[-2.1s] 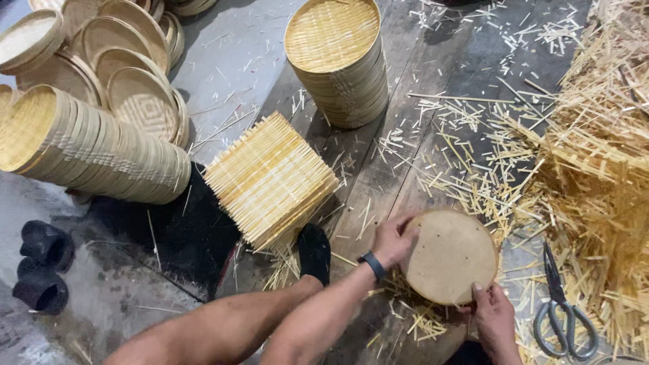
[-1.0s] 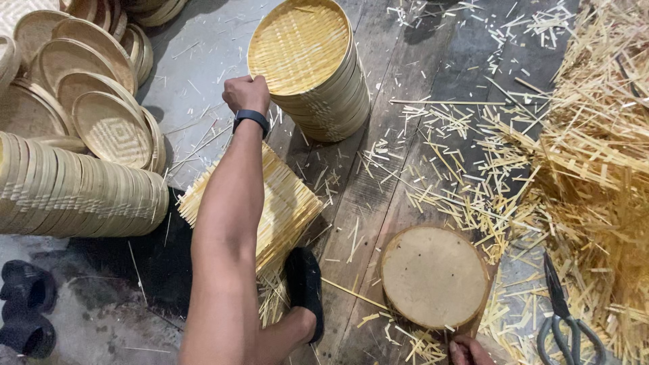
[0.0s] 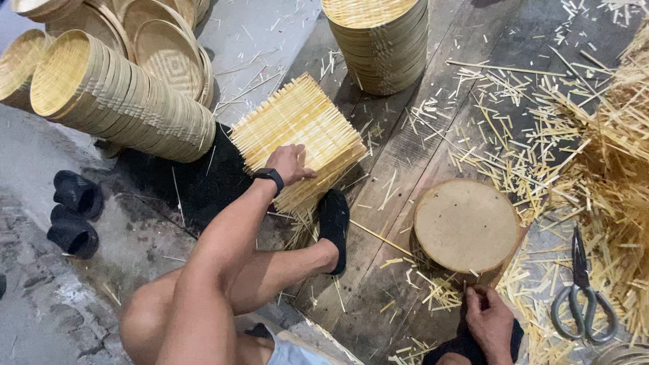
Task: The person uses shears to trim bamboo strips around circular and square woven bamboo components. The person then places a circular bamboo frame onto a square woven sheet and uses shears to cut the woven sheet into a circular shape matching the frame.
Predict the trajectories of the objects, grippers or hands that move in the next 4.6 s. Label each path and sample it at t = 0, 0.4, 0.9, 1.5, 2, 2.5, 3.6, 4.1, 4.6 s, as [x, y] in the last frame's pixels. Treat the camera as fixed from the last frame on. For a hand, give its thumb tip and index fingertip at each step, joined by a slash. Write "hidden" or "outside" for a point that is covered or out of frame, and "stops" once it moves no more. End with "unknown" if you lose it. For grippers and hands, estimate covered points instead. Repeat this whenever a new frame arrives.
square woven bamboo sheet: [296, 134] [296, 139] [295, 105] [471, 231] [465, 224] [469, 232] stops
circular bamboo frame: hidden hidden hidden hidden hidden hidden outside [449, 282] [487, 233]
left hand: [316, 174]/[299, 150] [262, 166]/[256, 166] [256, 107]/[241, 104] [424, 202]/[419, 195] [425, 201]/[419, 190] [418, 194]/[401, 175] [529, 180]/[520, 168] [501, 181]/[470, 242] [424, 151]/[433, 168]
right hand: [470, 292]/[477, 288] [472, 293]/[478, 289] [477, 291]/[479, 288] [510, 266]/[509, 266] [502, 260]/[504, 259] outside outside [500, 248]/[509, 254] outside/[594, 243]

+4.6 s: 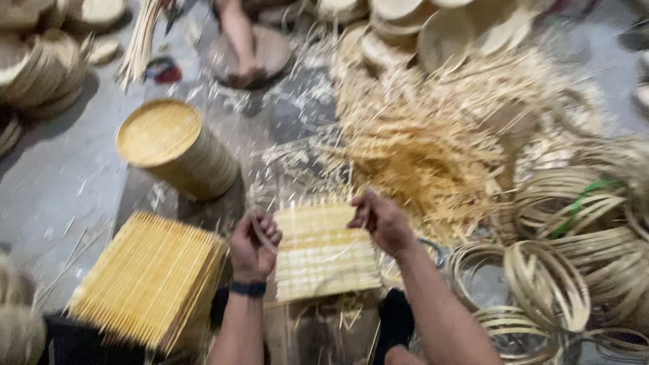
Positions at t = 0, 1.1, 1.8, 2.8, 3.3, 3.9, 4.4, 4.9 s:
square woven bamboo sheet: [324, 249] [324, 249] [324, 249] [324, 249] [327, 229] [326, 236] [323, 255] [334, 231]
circular bamboo frame: [312, 235] [321, 243] [322, 250] [322, 251] [325, 247] [324, 246] [323, 255] [332, 234]
left hand: [246, 212]/[259, 219] [280, 240]/[280, 238] [285, 253]/[279, 250] [284, 254]/[280, 252] [308, 220]/[302, 215] [318, 209]/[318, 213] [320, 214]/[313, 223] [315, 239]/[318, 224]
right hand: [372, 191]/[355, 205] [357, 232]/[361, 229] [357, 243]/[361, 239] [357, 244]/[360, 239] [307, 281]/[310, 244] [309, 277]/[311, 251] [337, 215]/[338, 231] [428, 213]/[443, 218]

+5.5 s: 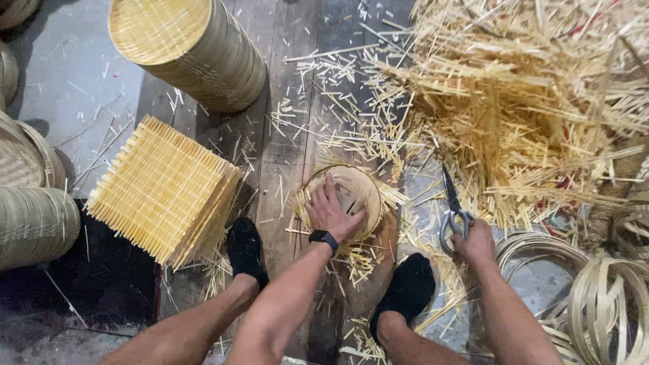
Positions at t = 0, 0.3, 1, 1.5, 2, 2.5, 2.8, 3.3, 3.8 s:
square woven bamboo sheet: [343, 203] [350, 203] [356, 220] [356, 225] [356, 218] [355, 219] [353, 218] stops
round wooden mold disc: [347, 201] [352, 204] [362, 219] [364, 226] [362, 222] [359, 220] [356, 221] [350, 218] [350, 219]
circular bamboo frame: [343, 205] [350, 206] [358, 220] [359, 226] [358, 221] [357, 220] [353, 221] [348, 218] [349, 217]
gray-handled shears: [453, 210] [447, 230] [422, 219] [411, 214] [417, 218] [422, 220] [410, 214] stops
left hand: [368, 212]/[327, 171] [366, 226]/[348, 176] [382, 237]/[360, 191] [366, 253]/[377, 204] [386, 224]/[356, 188] [379, 240]/[369, 195] [368, 246]/[370, 206] [374, 234]/[354, 191] [369, 235]/[364, 195]
right hand: [453, 238]/[470, 229] [435, 249]/[451, 249] [421, 229]/[444, 227] [416, 226]/[434, 224] [425, 227]/[439, 225] [426, 226]/[445, 229] [420, 219]/[433, 224] [417, 223]/[437, 217] [413, 222]/[434, 220]

